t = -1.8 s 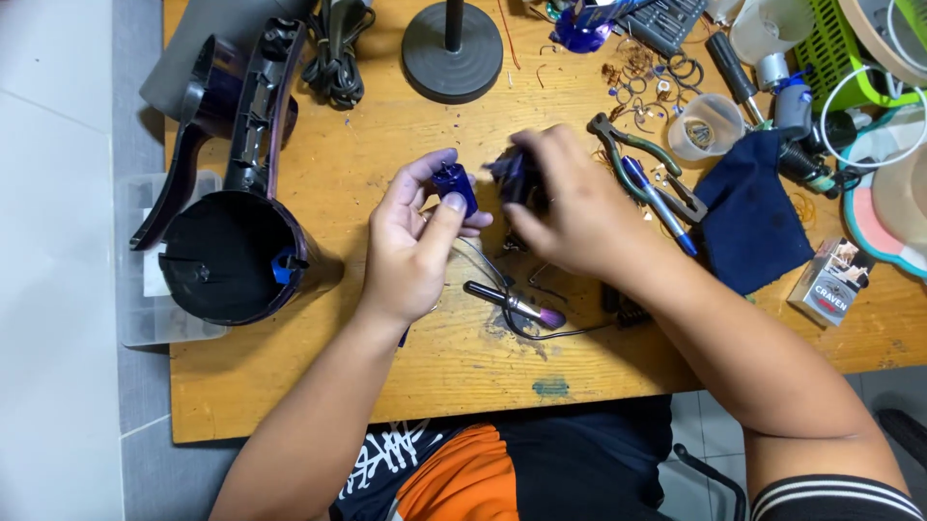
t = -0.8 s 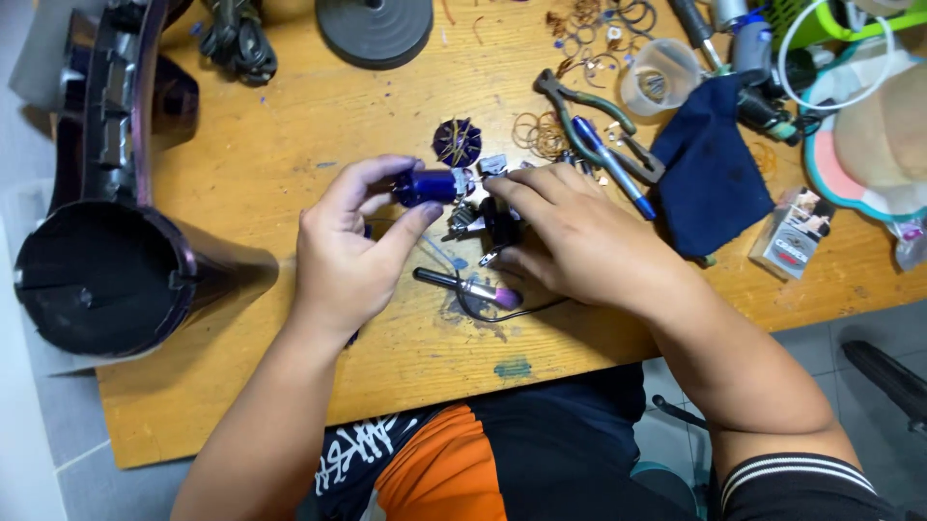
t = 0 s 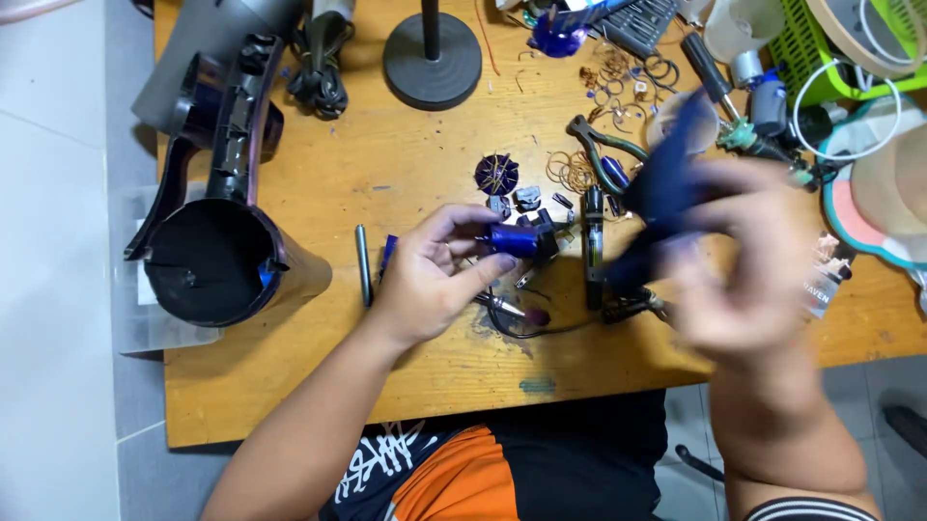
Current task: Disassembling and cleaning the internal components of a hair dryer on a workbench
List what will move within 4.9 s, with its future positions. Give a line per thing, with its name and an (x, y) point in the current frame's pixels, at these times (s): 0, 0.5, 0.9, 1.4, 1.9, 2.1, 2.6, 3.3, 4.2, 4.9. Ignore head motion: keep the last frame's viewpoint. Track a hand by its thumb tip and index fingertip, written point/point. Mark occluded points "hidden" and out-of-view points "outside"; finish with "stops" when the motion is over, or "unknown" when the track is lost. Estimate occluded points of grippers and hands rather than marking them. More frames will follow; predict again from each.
navy blue cloth: (663, 191) (511, 248) (531, 278) (533, 269) (533, 282) (525, 272) (518, 264) (507, 267) (500, 253) (495, 264)
left hand: (508, 265)/(498, 221) (498, 261)/(510, 254) (509, 267)/(519, 264) (489, 248)/(490, 230) (483, 243)/(493, 233) (485, 245)/(495, 233) (508, 257)/(509, 217) (492, 249)/(496, 224) (466, 238)/(478, 231) (499, 261)/(505, 246)
right hand: (678, 248)/(689, 228) (531, 266)/(510, 229) (522, 266)/(511, 242) (515, 272)/(516, 249) (539, 223)/(524, 248) (539, 233)/(536, 225) (533, 246)/(519, 222) (529, 247)/(524, 221) (537, 239)/(539, 209) (515, 273)/(505, 234)

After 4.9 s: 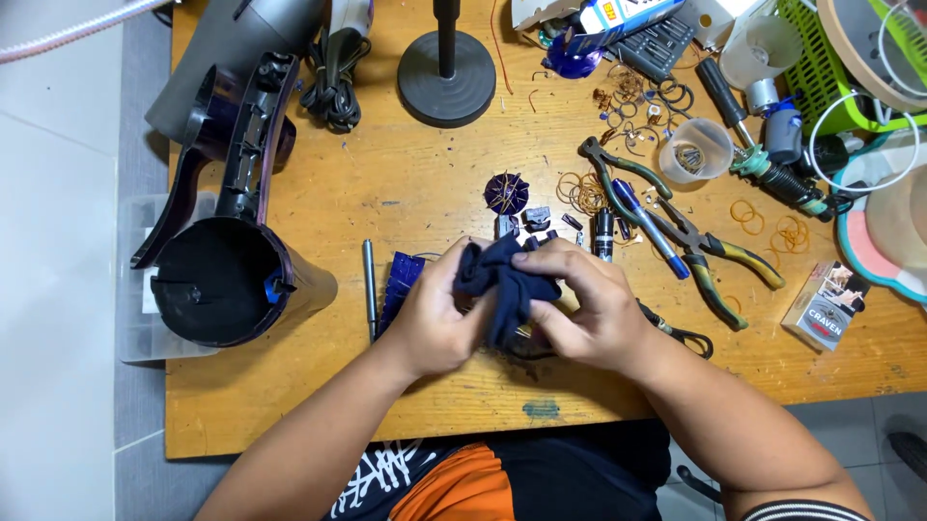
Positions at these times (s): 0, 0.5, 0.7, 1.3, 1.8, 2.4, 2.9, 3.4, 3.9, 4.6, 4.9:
navy blue cloth: (503, 284) (490, 283) (499, 267) (491, 279) (501, 290) (500, 263) (491, 247) (489, 249) (495, 252) (495, 245) (486, 242)
left hand: (508, 283)/(515, 269) (492, 273)/(492, 263) (492, 261)/(493, 254) (498, 272)/(499, 256) (498, 265)/(508, 244) (499, 261)/(502, 224) (492, 252)/(490, 223) (489, 247)/(492, 232) (492, 256)/(496, 236) (495, 257)/(509, 250) (469, 246)/(485, 243)
right hand: (524, 297)/(515, 256) (530, 288)/(509, 261) (531, 291)/(540, 246) (527, 286)/(523, 270) (532, 291)/(534, 270) (529, 283)/(530, 246) (529, 279)/(530, 252) (522, 277)/(519, 255) (535, 278)/(531, 262) (518, 278)/(504, 245) (520, 280)/(516, 249)

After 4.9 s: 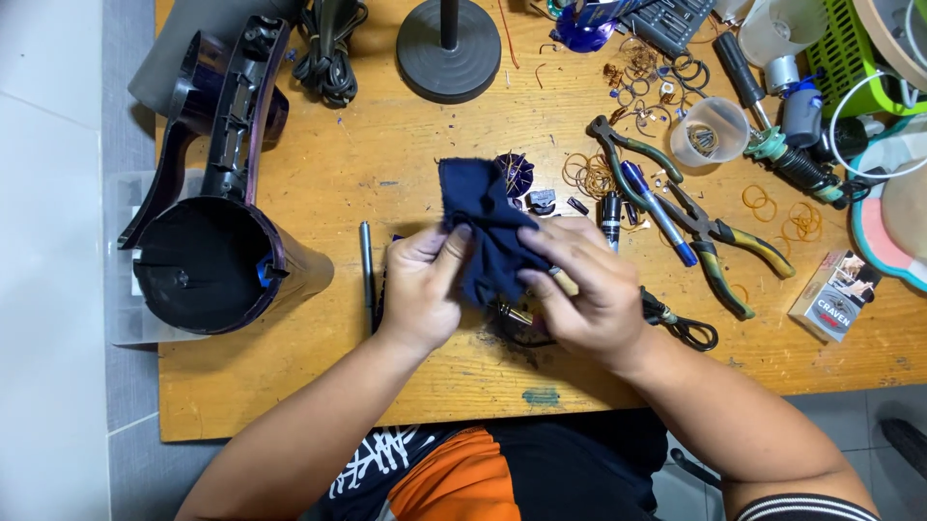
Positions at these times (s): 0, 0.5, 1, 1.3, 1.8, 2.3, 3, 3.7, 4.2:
blue cylindrical motor: hidden hidden hidden hidden hidden hidden (441, 200) (419, 199) (419, 199)
dark blue plastic motor housing: hidden hidden hidden hidden hidden hidden (556, 246) (564, 247) (493, 242)
navy blue cloth: (488, 229) (496, 228) (502, 244) (518, 257) (526, 269) (553, 277) (641, 182) (676, 183) (531, 243)
left hand: (470, 233)/(487, 229) (485, 243)/(488, 235) (494, 252)/(483, 251) (479, 266)/(480, 210) (520, 281)/(524, 226) (550, 306)/(537, 252) (434, 215)/(429, 192) (565, 276)/(545, 224) (532, 274)/(509, 178)
right hand: (523, 268)/(519, 236) (515, 275)/(511, 244) (542, 275)/(532, 224) (558, 265)/(563, 249) (559, 252)/(563, 237) (576, 241)/(583, 237) (723, 179)/(702, 148) (762, 186)/(763, 136) (584, 250)/(554, 207)

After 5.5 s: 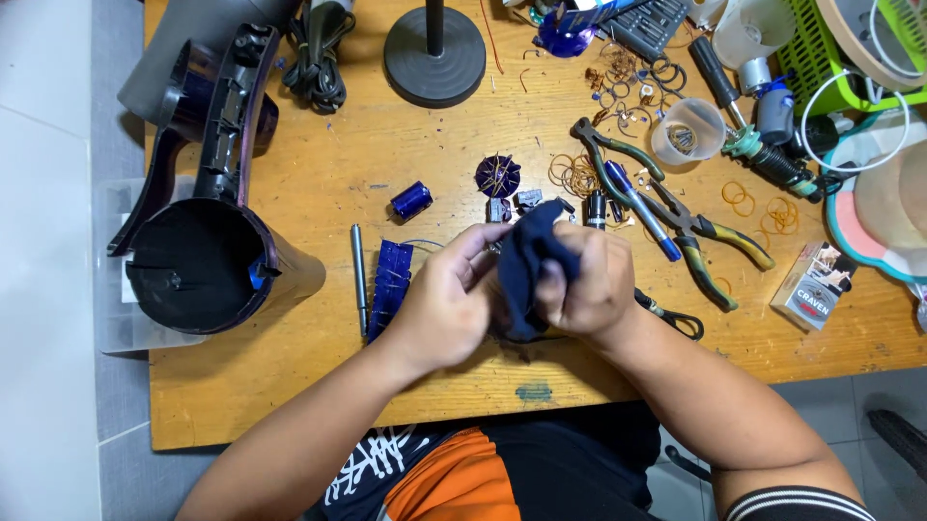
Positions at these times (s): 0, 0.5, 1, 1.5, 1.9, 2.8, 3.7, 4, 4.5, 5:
navy blue cloth: (532, 265) (536, 259) (541, 246) (550, 258) (544, 269) (520, 269) (544, 244) (528, 250) (532, 257) (539, 279)
left hand: (518, 274)/(525, 231) (520, 273)/(526, 232) (501, 257)/(527, 225) (517, 268)/(488, 204) (518, 275)/(511, 220) (507, 253)/(509, 215) (528, 280)/(524, 236) (506, 284)/(500, 248) (519, 290)/(510, 272) (500, 263)/(526, 238)
right hand: (547, 273)/(556, 241) (549, 265)/(562, 242) (580, 224)/(547, 204) (551, 235)/(547, 232) (553, 238)/(542, 246) (520, 278)/(540, 246) (581, 221)/(573, 169) (560, 255)/(544, 227) (552, 256)/(530, 235) (555, 281)/(553, 268)

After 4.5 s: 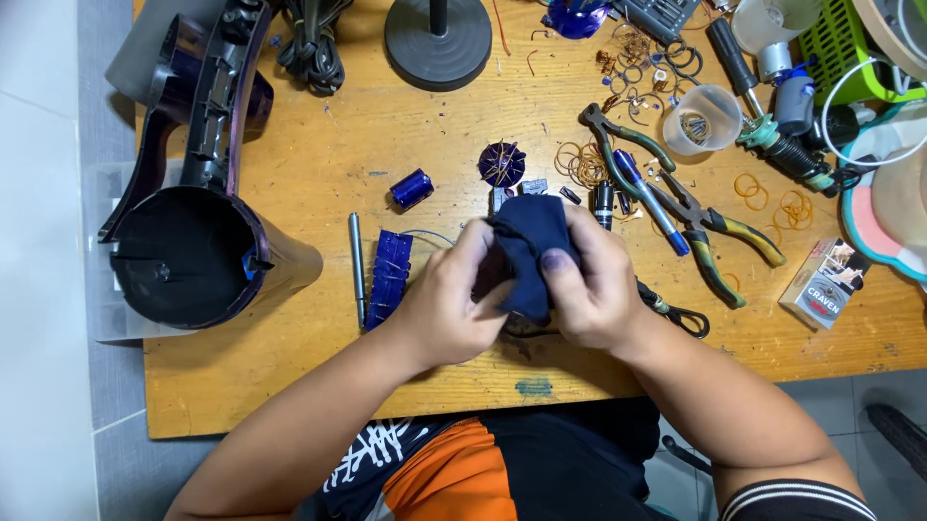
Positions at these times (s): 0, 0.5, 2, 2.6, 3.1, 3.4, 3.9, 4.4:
blue cylindrical motor: (411, 190) (411, 190) hidden (562, 201) (566, 213) (567, 216) (564, 227) (563, 236)
dark blue plastic motor housing: hidden hidden (415, 183) (477, 208) (481, 220) (482, 221) (483, 225) (487, 231)
navy blue cloth: (530, 249) (538, 271) (654, 220) stops
left hand: (517, 283)/(507, 264) (497, 255)/(525, 229) (369, 173)/(405, 133) (459, 223)/(465, 180) (447, 225)/(471, 178) (449, 228)/(474, 180) (449, 230)/(475, 183) (453, 234)/(479, 182)
right hand: (551, 248)/(529, 225) (554, 274)/(552, 260) (454, 185)/(453, 157) (585, 224)/(576, 166) (593, 227)/(579, 180) (592, 231)/(567, 184) (590, 238)/(561, 195) (590, 242)/(553, 204)

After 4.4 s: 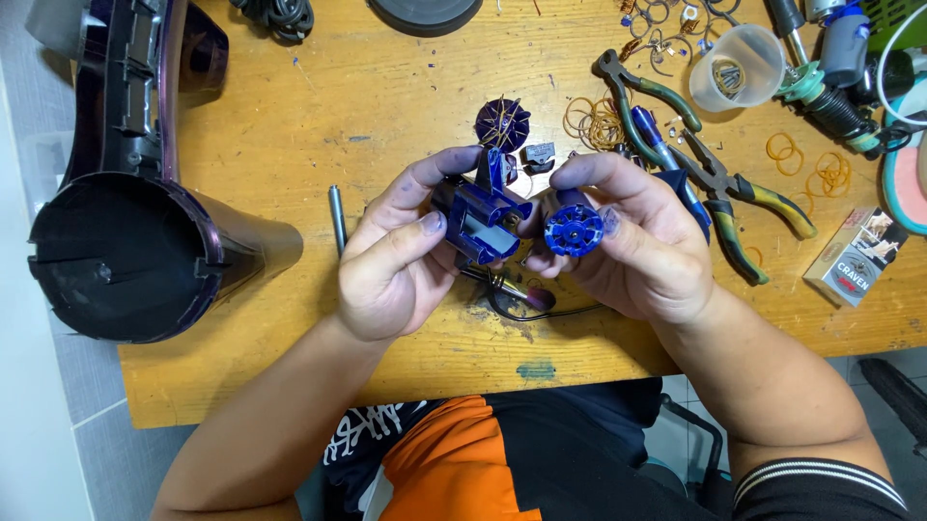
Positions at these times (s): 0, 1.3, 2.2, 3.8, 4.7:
blue cylindrical motor: (572, 224) (566, 233) (586, 193) (621, 192) (574, 216)
dark blue plastic motor housing: (482, 214) (479, 212) (513, 195) (545, 206) (473, 189)
left hand: (442, 219)/(472, 155) (447, 221)/(474, 143) (502, 229)/(487, 172) unknown
right hand: (604, 230)/(560, 182) (594, 258)/(602, 204) (603, 192)/(587, 159) (647, 171)/(611, 156) (542, 238)/(573, 182)

